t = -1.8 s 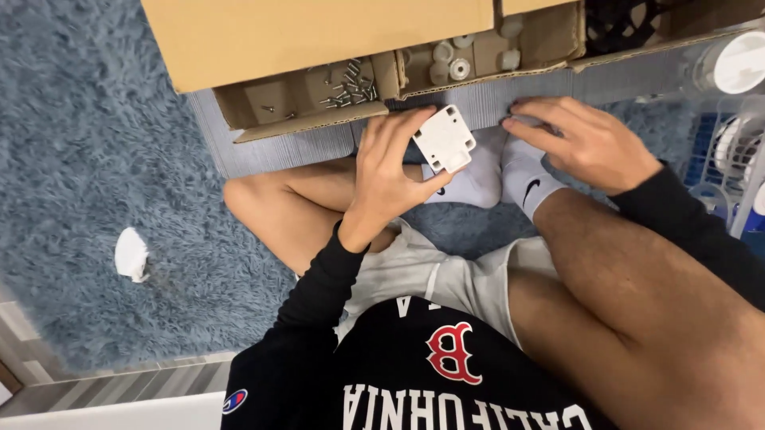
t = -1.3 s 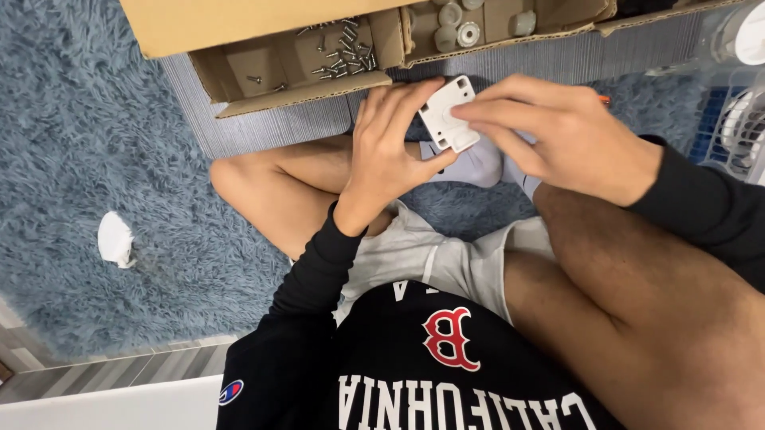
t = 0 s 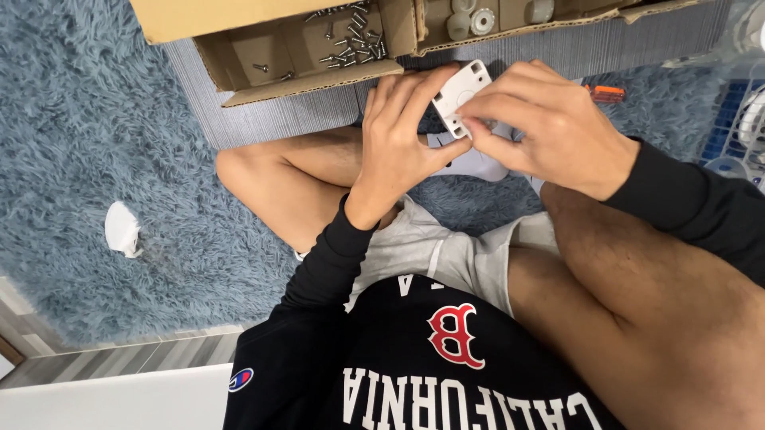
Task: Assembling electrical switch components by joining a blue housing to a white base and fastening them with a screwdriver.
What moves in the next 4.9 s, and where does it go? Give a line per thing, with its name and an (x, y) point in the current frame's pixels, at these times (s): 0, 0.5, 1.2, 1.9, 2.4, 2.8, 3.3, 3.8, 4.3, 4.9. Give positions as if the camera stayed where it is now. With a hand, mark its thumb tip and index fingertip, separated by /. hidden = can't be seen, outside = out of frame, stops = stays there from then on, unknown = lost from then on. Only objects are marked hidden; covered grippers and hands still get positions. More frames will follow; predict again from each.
left hand: (467, 129)/(453, 71) (466, 129)/(452, 70) (464, 136)/(453, 71) (457, 143)/(449, 78) (459, 139)/(447, 75) stops
right hand: (472, 124)/(469, 115) (472, 127)/(467, 119) (505, 83)/(499, 71) (488, 98)/(481, 80) (489, 92)/(483, 77) (490, 94)/(485, 78) (485, 87)/(482, 85) (489, 80)/(484, 80) (488, 87)/(483, 84) (490, 80)/(485, 78)

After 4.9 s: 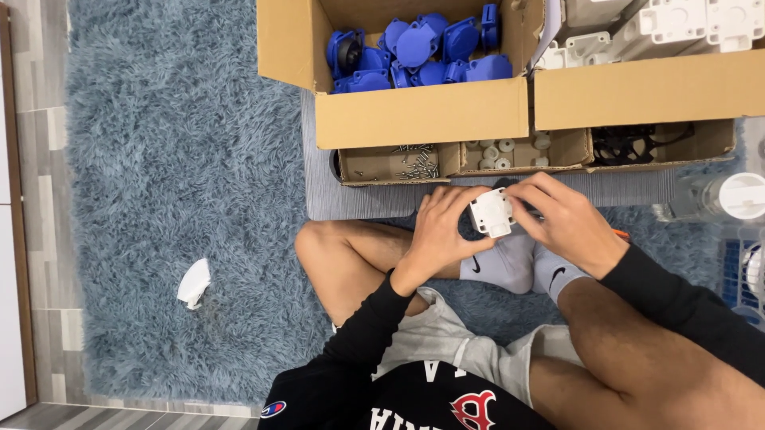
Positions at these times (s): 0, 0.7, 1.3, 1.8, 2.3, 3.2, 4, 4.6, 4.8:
small white paper scrap: hidden hidden (512, 196) (512, 210) (511, 211) hidden (526, 213) hidden hidden
right hand: (513, 197)/(509, 195) (522, 201)/(516, 195) (524, 201)/(519, 192) (527, 215)/(518, 205) (525, 217)/(515, 205) (518, 221)/(513, 211) (539, 222)/(539, 212) (520, 215)/(518, 205) (511, 213)/(508, 204)

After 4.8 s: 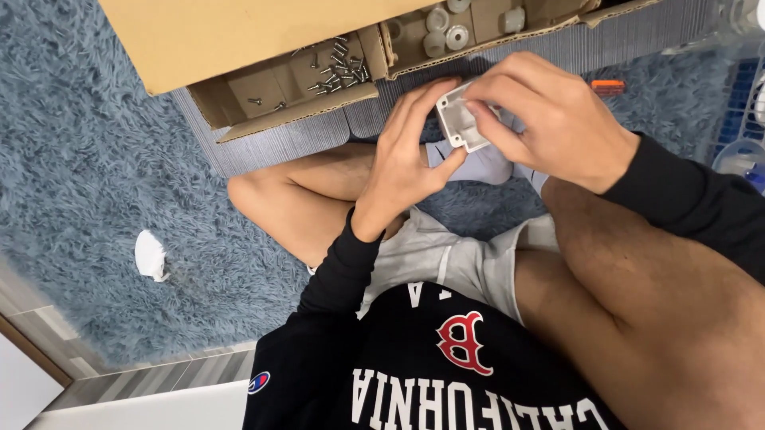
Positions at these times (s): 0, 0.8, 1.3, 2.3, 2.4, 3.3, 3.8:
white square plastic base: (464, 118) (461, 121) (469, 114) (475, 115) (476, 113) (436, 159) (436, 153)
left hand: (461, 148)/(452, 84) (461, 146)/(446, 84) (459, 146)/(451, 83) (479, 141)/(466, 76) (480, 139)/(466, 76) (452, 187)/(420, 123) (426, 167)/(430, 112)
right hand: (477, 106)/(471, 94) (464, 97)/(456, 88) (529, 86)/(529, 84) (494, 85)/(493, 79) (494, 83)/(493, 77) (474, 101)/(461, 100) (494, 132)/(445, 107)

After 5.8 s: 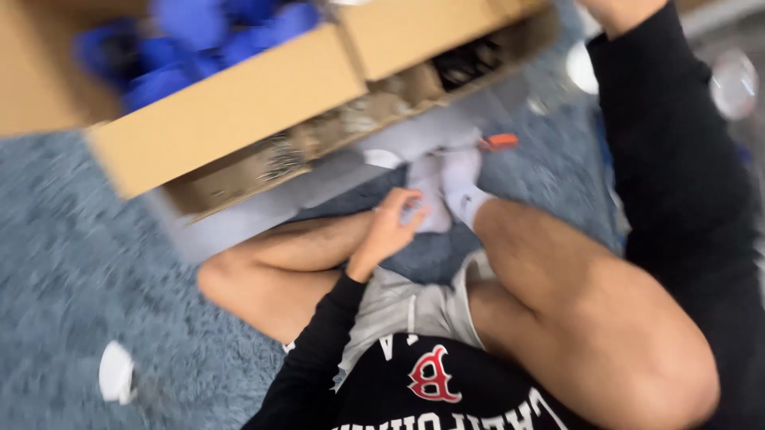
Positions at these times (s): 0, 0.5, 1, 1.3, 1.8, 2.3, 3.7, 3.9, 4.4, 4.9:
assembled blue and white switch: hidden hidden hidden hidden (693, 216) hidden (367, 171) stops
left hand: (426, 212)/(423, 195) (422, 207)/(421, 197) (424, 211)/(423, 200) (429, 205)/(428, 195) (423, 203)/(421, 192) (435, 200)/(436, 187) (364, 190)/(352, 161) (355, 184)/(356, 163) (364, 177)/(352, 166) (355, 183)/(353, 167)

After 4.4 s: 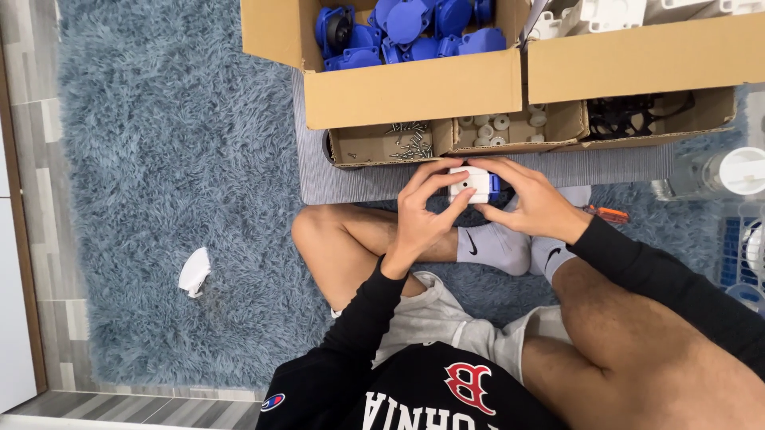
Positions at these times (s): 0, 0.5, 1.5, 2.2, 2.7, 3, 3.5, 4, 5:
round white rubber grommet: (465, 185) (465, 184) (466, 184) (464, 184) (464, 185) (465, 184) (465, 183) (458, 183) (434, 180)
left hand: (473, 189)/(468, 175) (465, 189)/(473, 173) (462, 202)/(463, 188) (471, 209)/(474, 189) (470, 217)/(471, 198) (470, 203)/(476, 181) (472, 190)/(471, 174) (455, 186)/(465, 174) (431, 186)/(434, 167)

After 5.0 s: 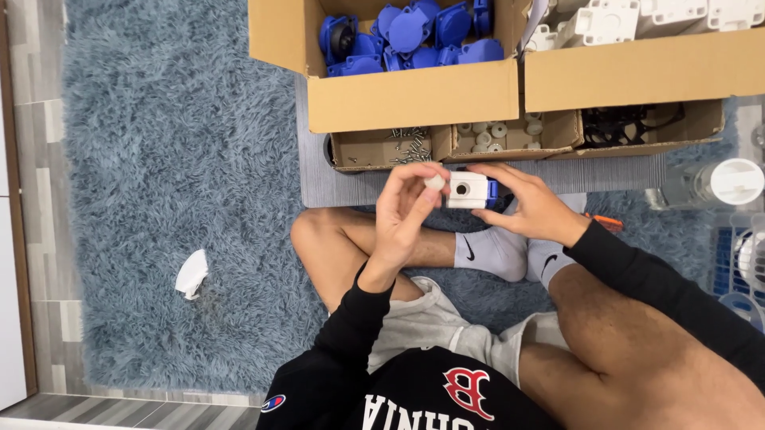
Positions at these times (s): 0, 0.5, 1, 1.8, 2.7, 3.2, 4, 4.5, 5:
assembled blue and white switch: (473, 190) (473, 191) (474, 191) (475, 191) (472, 191) (472, 192) (474, 191) (485, 193) (495, 199)
round white rubber grommet: (434, 183) (422, 182) (425, 176) (431, 171) (435, 176) (440, 171) (453, 172) (501, 147) hidden
left hand: (431, 189)/(435, 170) (413, 176)/(432, 166) (409, 171)/(437, 155) (414, 165)/(449, 150) (438, 173)/(454, 164) (449, 175)/(448, 162) (462, 179)/(455, 164) (506, 151)/(501, 153) (505, 173)/(504, 175)

